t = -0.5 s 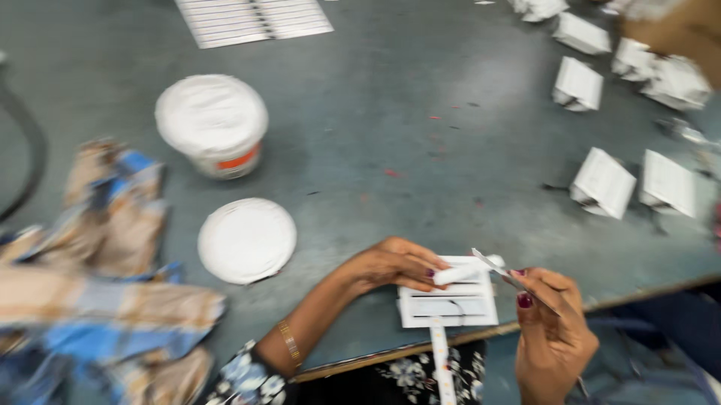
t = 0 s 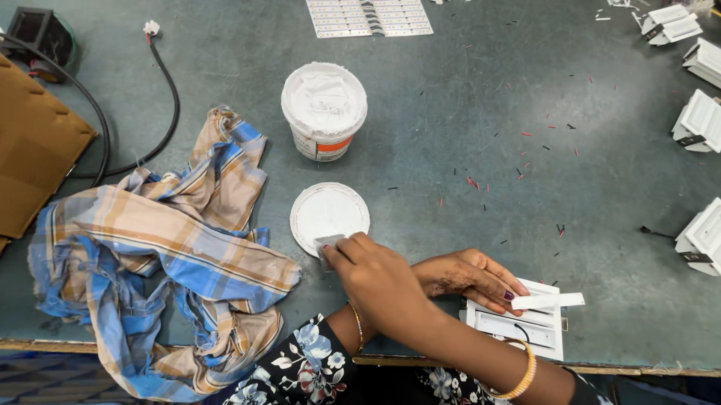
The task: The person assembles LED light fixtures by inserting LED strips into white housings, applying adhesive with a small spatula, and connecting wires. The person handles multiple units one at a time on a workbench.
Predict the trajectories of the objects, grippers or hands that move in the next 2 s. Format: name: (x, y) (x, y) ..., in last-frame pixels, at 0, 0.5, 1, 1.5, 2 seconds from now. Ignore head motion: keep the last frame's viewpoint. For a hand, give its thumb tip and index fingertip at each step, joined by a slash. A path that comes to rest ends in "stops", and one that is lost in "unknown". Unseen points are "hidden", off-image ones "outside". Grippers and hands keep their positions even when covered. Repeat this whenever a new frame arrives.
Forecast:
small flat metal spatula: (329, 250) (307, 266) (307, 275) stops
white adhesive-coated LED strip: (548, 300) (545, 301) (537, 302) (530, 300) (529, 299)
left hand: (506, 296)/(523, 297) (504, 296)/(520, 295) (490, 283)/(512, 292) (491, 292)/(506, 292) (488, 290)/(502, 285)
right hand: (346, 274)/(328, 249) (303, 305)/(317, 269) (367, 275)/(375, 260) (582, 290)/(568, 306) (574, 301)/(567, 306)

